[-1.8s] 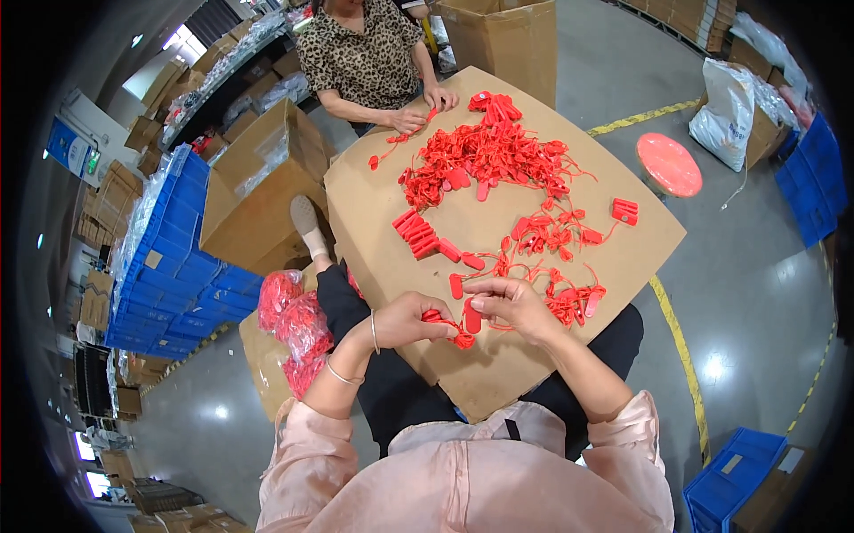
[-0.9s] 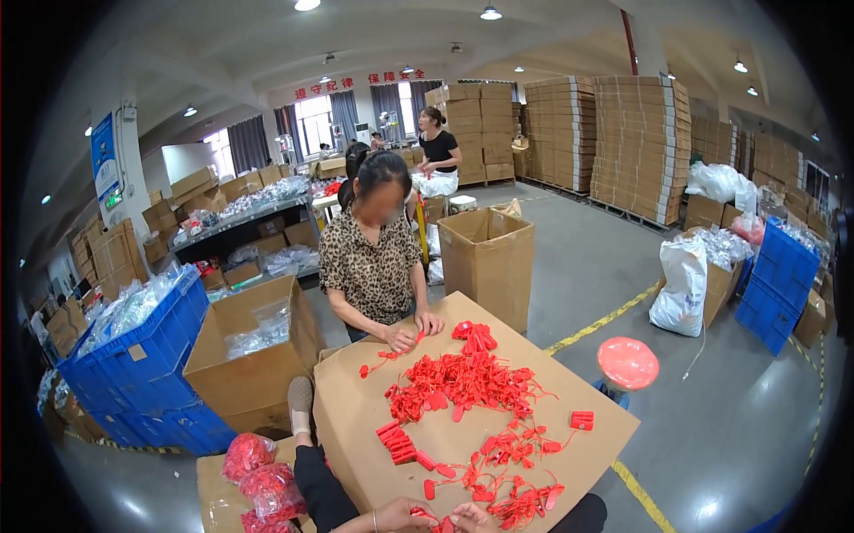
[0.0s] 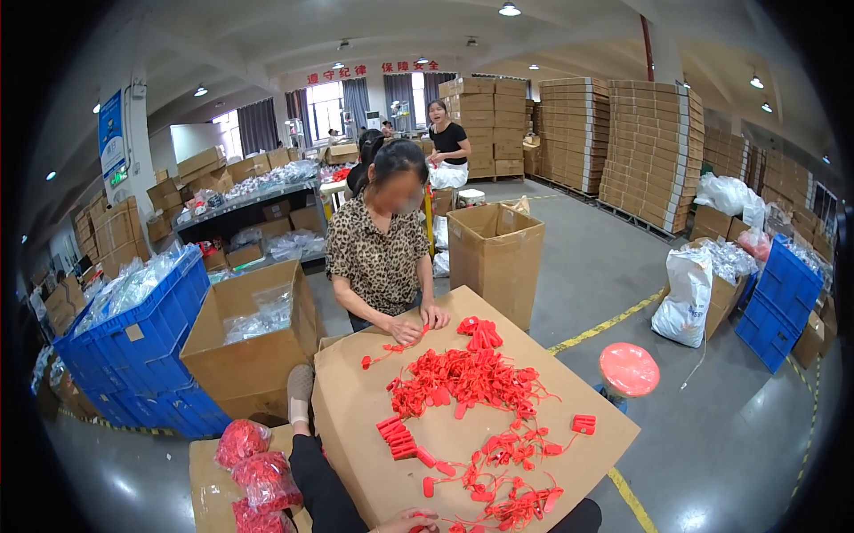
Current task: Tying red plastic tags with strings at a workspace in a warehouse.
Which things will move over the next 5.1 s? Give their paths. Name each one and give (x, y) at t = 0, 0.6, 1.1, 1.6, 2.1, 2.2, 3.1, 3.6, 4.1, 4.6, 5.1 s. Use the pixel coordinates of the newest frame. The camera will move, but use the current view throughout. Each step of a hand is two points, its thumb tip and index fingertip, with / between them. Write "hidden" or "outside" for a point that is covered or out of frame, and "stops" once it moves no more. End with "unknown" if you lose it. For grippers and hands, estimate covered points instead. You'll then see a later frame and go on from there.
red plastic tag set with string: outside outside (505, 175) hidden hidden hidden hidden hidden hidden hidden hidden
small red plastic piece: (413, 528) outside outside (425, 527) outside outside (399, 527) (384, 525) (387, 532) (392, 527) hidden
red plastic tag set with string: (428, 486) (428, 486) (428, 486) (428, 486) (428, 486) (428, 486) (428, 486) (421, 505) (426, 511) (433, 505) (444, 508)
left hand: (430, 523)/(436, 519) (417, 525)/outside (423, 529)/outside (423, 511)/(426, 518) (431, 524)/(438, 532) (431, 522)/(439, 532) (397, 524)/(398, 527) (384, 513)/(389, 516) (391, 517)/(395, 521) (397, 510)/(402, 510) (440, 525)/(444, 523)
right hand: outside outside (452, 309)/(451, 306) (429, 531)/(429, 523) outside outside (451, 482)/(452, 476) (446, 517)/(446, 511) (462, 515)/(464, 511) (464, 514)/(456, 509) (449, 532)/(449, 531)

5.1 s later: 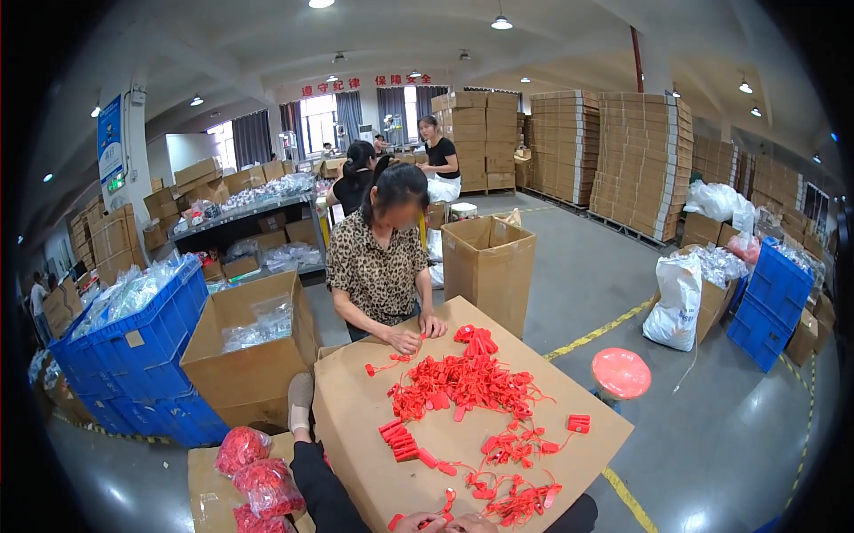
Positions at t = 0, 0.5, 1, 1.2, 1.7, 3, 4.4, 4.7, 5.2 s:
red plastic tag set with string: (447, 506) (448, 510) (447, 520) (429, 530) (447, 506) (452, 514) (459, 512) (457, 519) (466, 507)
left hand: (444, 523)/(448, 522) (438, 527)/(442, 524) (438, 526)/(442, 524) (438, 532)/(440, 531) (432, 508)/(436, 498) (443, 516)/(448, 510) (450, 512)/(453, 505) (466, 511)/(470, 503) (457, 508)/(464, 506)
right hand: (453, 531)/(453, 530) (456, 528)/(457, 526) (451, 528)/(450, 527) (449, 531)/(448, 532) (468, 508)/(467, 504) (461, 520)/(463, 516) (456, 521)/(464, 515) (466, 510)/(471, 508) (491, 485)/(490, 485)

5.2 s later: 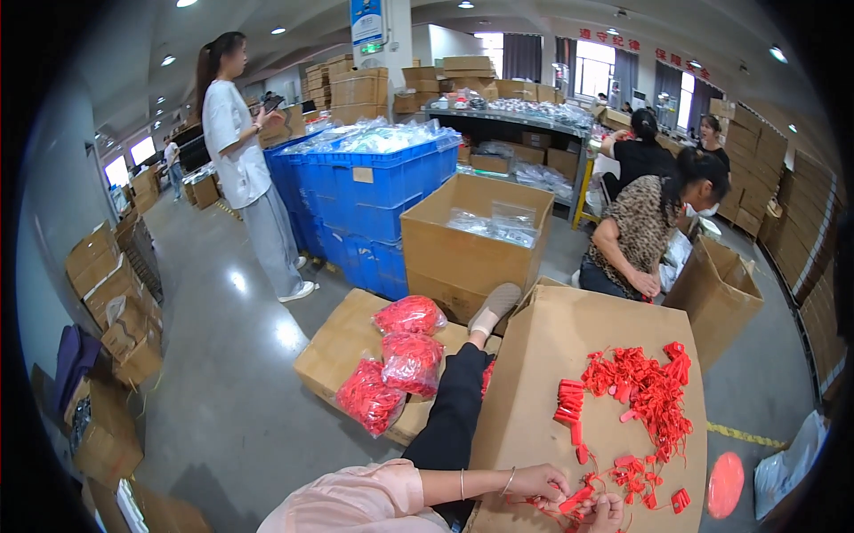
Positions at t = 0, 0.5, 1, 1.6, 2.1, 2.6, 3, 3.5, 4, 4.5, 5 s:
small red plastic piece: hidden hidden hidden (529, 490) (539, 475) (536, 484) (536, 484) (537, 483) (536, 497) (530, 486) (523, 498)
red plastic tag set with string: (575, 501) (559, 494) (541, 517) (546, 493) (560, 486) (558, 493) (551, 497) (550, 498) (541, 517) (538, 509) (530, 526)
left hand: (564, 495)/(567, 497) (556, 483)/(553, 490) (545, 513)/(537, 518) (550, 481)/(547, 489) (554, 477)/(553, 482) (552, 490)/(553, 491) (548, 495)/(549, 492) (550, 492)/(550, 491) (550, 510)/(541, 513) (547, 488)/(542, 495) (526, 515)/(527, 516)
right hand: (604, 498)/(603, 497) (572, 503)/(574, 498) (570, 501)/(570, 497) (546, 498)/(545, 496) (557, 496)/(563, 492) (561, 498)/(566, 494) (562, 497)/(565, 494) (561, 496)/(561, 492) (560, 494)/(556, 492) (548, 517)/(548, 511) (543, 531)/(543, 526)

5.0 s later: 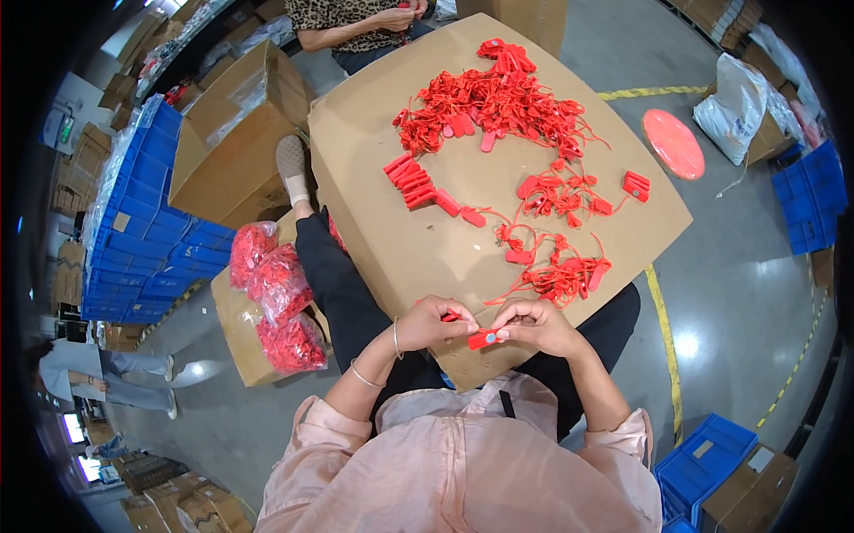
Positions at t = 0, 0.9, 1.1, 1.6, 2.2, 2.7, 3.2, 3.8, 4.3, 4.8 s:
small red plastic piece: (450, 317) (446, 311) (450, 308) (434, 303) (437, 276) (416, 304) (420, 303) (442, 297) (439, 309) (446, 298)
red plastic tag set with string: (486, 338) (481, 320) (486, 303) (492, 284) (467, 276) (463, 311) (457, 311) (481, 313) outside hidden
left hand: (471, 330)/(475, 329) (465, 315)/(471, 312) (471, 308)/(475, 301) (452, 294)/(455, 286) (459, 276)/(459, 263) (437, 313)/(437, 312) (439, 316)/(434, 315) (464, 304)/(470, 304) (446, 310)/(458, 296) (455, 302)/(461, 303)
right hand: (502, 335)/(496, 331) (499, 313)/(496, 308) (496, 300)/(491, 293) (513, 282)/(516, 271) (467, 313)/(473, 290) (484, 291)/(480, 282) (468, 303)/(466, 291) (496, 301)/(487, 306) outside (574, 280)/(576, 269)

